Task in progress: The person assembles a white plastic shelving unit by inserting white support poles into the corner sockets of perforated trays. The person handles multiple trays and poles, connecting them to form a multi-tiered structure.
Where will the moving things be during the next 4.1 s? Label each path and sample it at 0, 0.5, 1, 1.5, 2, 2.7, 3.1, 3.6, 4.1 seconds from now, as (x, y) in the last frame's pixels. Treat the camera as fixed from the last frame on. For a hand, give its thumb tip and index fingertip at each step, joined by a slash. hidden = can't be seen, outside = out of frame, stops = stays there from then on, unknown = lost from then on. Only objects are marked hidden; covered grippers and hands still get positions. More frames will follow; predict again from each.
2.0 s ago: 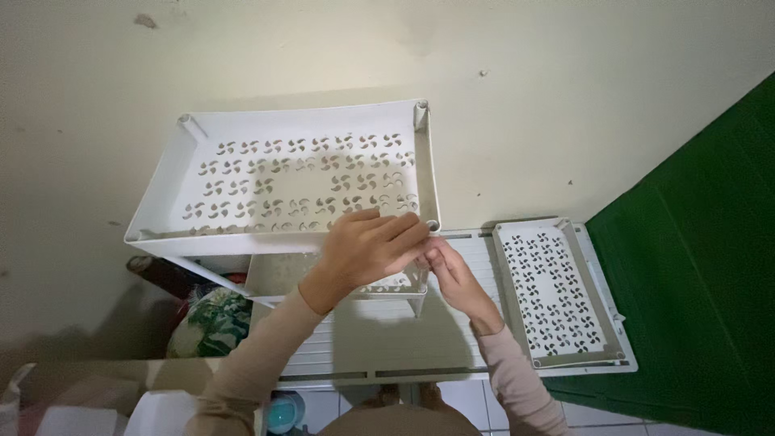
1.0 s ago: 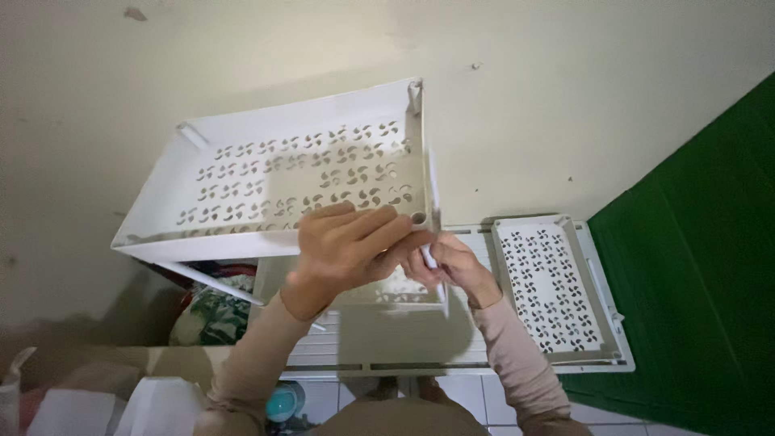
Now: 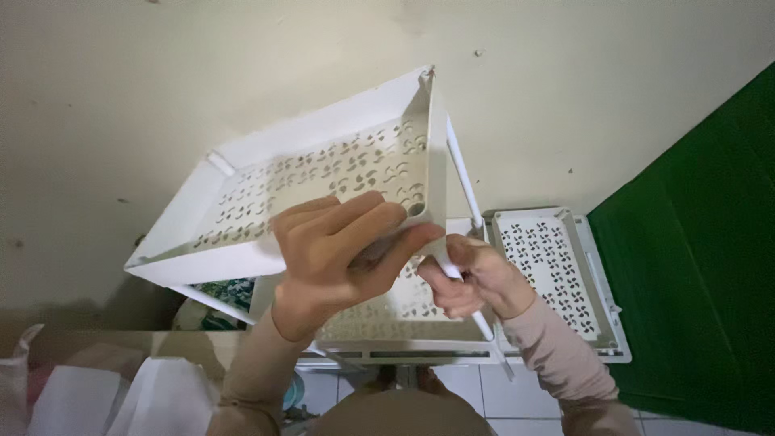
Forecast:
white perforated tray: (309, 184) (271, 186) (253, 156) (273, 149) (293, 152) (298, 162) (301, 169) (405, 166) (604, 211)
white perforated tray with legs: (381, 305) (389, 257) (385, 265) (371, 281) (345, 276) stops
white support pole: (451, 269) (455, 253) (480, 241) (485, 234) (491, 235) (467, 239) (447, 244) stops
white support pole: (463, 170) (427, 143) (437, 146) (441, 154) hidden hidden hidden hidden (362, 172)
left hand: (431, 232)/(394, 232) (406, 208)/(373, 214) (379, 202)/(325, 206) (447, 228)/(404, 230) (456, 230)/(461, 229) (460, 255)/(470, 249) (437, 288)/(404, 222) (206, 244)/(197, 196) (533, 258)/(475, 194)
right hand: (447, 243)/(465, 282) (445, 243)/(447, 233) (470, 233)/(470, 238) (473, 230)/(466, 240) (471, 240)/(470, 247) (502, 158)/(476, 140) (470, 164)/(454, 139) (644, 217)/(635, 218) (702, 385)/(701, 367)

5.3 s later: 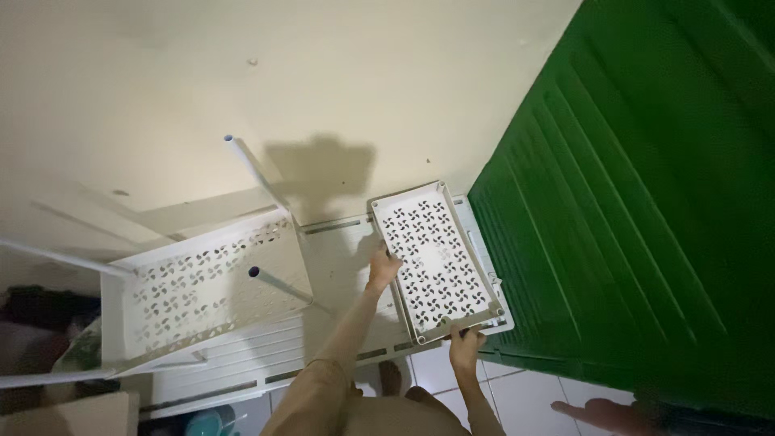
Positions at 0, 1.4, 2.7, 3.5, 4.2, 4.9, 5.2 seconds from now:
white perforated tray: (434, 260) (375, 288) stops
white perforated tray with legs: (208, 288) (178, 300) (182, 305) (181, 302) (182, 296) (206, 291) (213, 304)
white support pole: (283, 287) (311, 274) (292, 289) (282, 288) (274, 290) (299, 273) (339, 314)
white support pole: (257, 176) (257, 176) (257, 176) (257, 176) (257, 176) (283, 178) (334, 224)
left hand: (401, 255)/(397, 239) (284, 322)/(282, 308) (284, 338)/(279, 327) (278, 336)/(271, 328) (274, 338)/(270, 333) (197, 333)/(208, 319) (211, 340)/(201, 327)
right hand: (451, 320)/(474, 312) (258, 259)/(278, 282) (266, 321)/(256, 305) (270, 319)/(262, 307) (259, 254)/(293, 285) (297, 327)/(306, 318) (313, 368)/(322, 356)

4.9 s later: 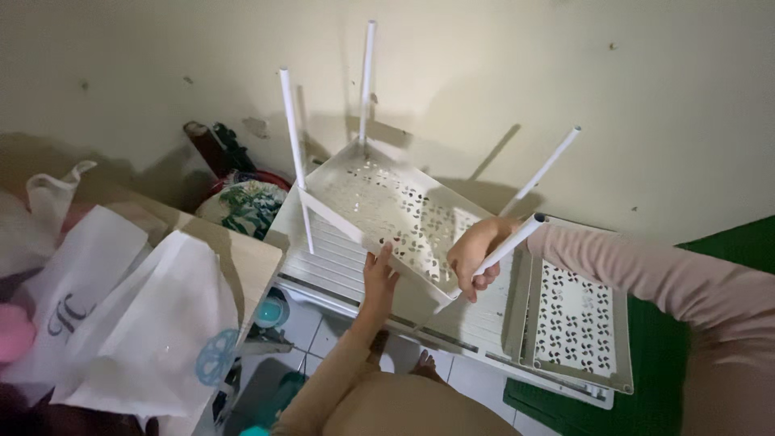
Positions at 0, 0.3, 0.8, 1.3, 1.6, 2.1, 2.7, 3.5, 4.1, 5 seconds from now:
white perforated tray with legs: (397, 220) (399, 234) (392, 206) (389, 189) (380, 181) (361, 183) (361, 171) (342, 161) (350, 163) (348, 165)
white support pole: (499, 254) (517, 309) (529, 369) (508, 338) (501, 339) (521, 317) (508, 308) (510, 300) (510, 311) (499, 321)
white support pole: (541, 171) (566, 236) (542, 291) (516, 282) (528, 270) (525, 250) (520, 238) (522, 223) (527, 230) (513, 240)
left hand: (388, 251)/(386, 243) (392, 262)/(382, 246) (393, 259)/(365, 227) (408, 253)/(374, 211) (405, 256)/(358, 214) (397, 251)/(362, 216) (393, 247)/(353, 210) (388, 243)/(345, 207) stops
right hand: (474, 296)/(478, 294) (467, 338)/(479, 333) (423, 335)/(442, 353) (438, 334)/(447, 318) (425, 320)/(441, 348) (435, 329)/(444, 312) (460, 316)/(466, 302) (477, 320)/(487, 307) (502, 330)/(513, 314) (519, 325)/(515, 319)

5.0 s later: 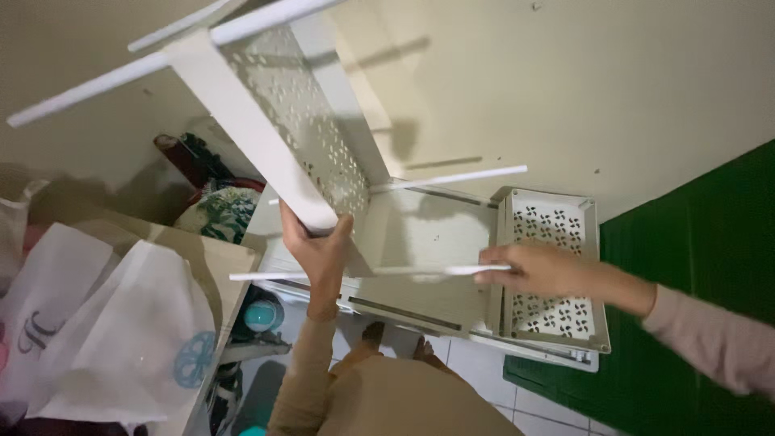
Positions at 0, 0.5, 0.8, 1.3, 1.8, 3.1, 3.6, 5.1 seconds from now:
white perforated tray with legs: (294, 136) (300, 141) (295, 136) (316, 134) (297, 130) (290, 152) (287, 159) (302, 168)
white support pole: (470, 270) (474, 265) (469, 261) (473, 273) (499, 233) (486, 253) (481, 250) (478, 260)
white support pole: (451, 179) (457, 179) (448, 174) (458, 179) (425, 171) (463, 166) (452, 167) (459, 223)
left hand: (345, 211)/(300, 177) (342, 210)/(300, 178) (345, 212)/(307, 185) (366, 220)/(320, 190) (348, 207)/(304, 180) (322, 224)/(287, 200) (318, 224)/(281, 198) (322, 233)/(302, 209)
right hand: (487, 270)/(486, 267) (487, 273)/(495, 254) (477, 280)/(471, 271) (392, 271)/(407, 290) (454, 249)/(425, 235) (477, 245)/(475, 242) (478, 245)/(485, 239) (440, 226)/(461, 236)

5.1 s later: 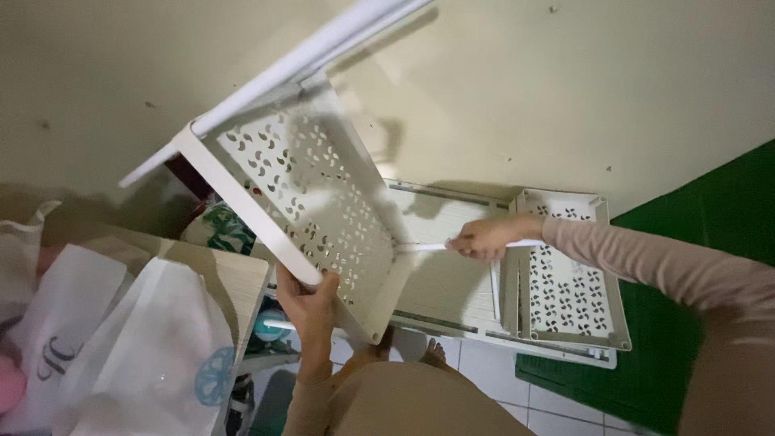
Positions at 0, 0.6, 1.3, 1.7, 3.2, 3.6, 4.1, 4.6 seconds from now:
white support pole: (472, 245) (486, 266) (492, 273) (485, 258) (491, 263) (495, 261) (489, 254) (502, 252)
left hand: (334, 273)/(311, 247) (333, 276)/(307, 238) (331, 274)/(308, 238) (323, 271)/(297, 233) (328, 286)/(286, 240) stops
right hand: (452, 248)/(475, 258) (459, 256)/(468, 270) (466, 270)/(474, 290) (482, 265)/(481, 251) (481, 267)/(492, 268) (454, 263)/(460, 259) (441, 256)/(452, 262) (454, 257)/(462, 260)

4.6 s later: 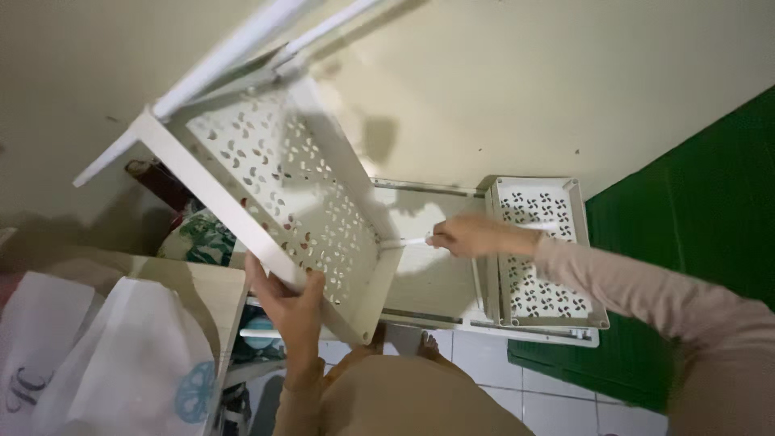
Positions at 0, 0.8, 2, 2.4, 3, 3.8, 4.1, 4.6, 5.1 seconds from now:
white perforated tray with legs: (281, 196) (278, 198) (265, 211) (267, 226) (267, 229) (326, 241) (368, 243) (381, 210) (279, 186)
white support pole: (472, 235) (466, 237) (458, 243) (466, 249) (463, 240) (453, 274) stops
left hand: (318, 276)/(256, 244) (316, 275)/(252, 247) (292, 284)/(238, 252) (290, 290)/(241, 258) (280, 297)/(237, 264) (253, 231)/(276, 216) (247, 175)/(293, 175) (361, 351)/(349, 317) (367, 263)/(342, 259)
right hand: (430, 246)/(439, 248) (440, 237)/(458, 252) (456, 259)/(459, 257) (461, 260)/(470, 258) (457, 253)/(466, 247) (422, 151)/(424, 128) (484, 183)/(473, 184) (502, 251)/(503, 256) (391, 279)/(383, 276)

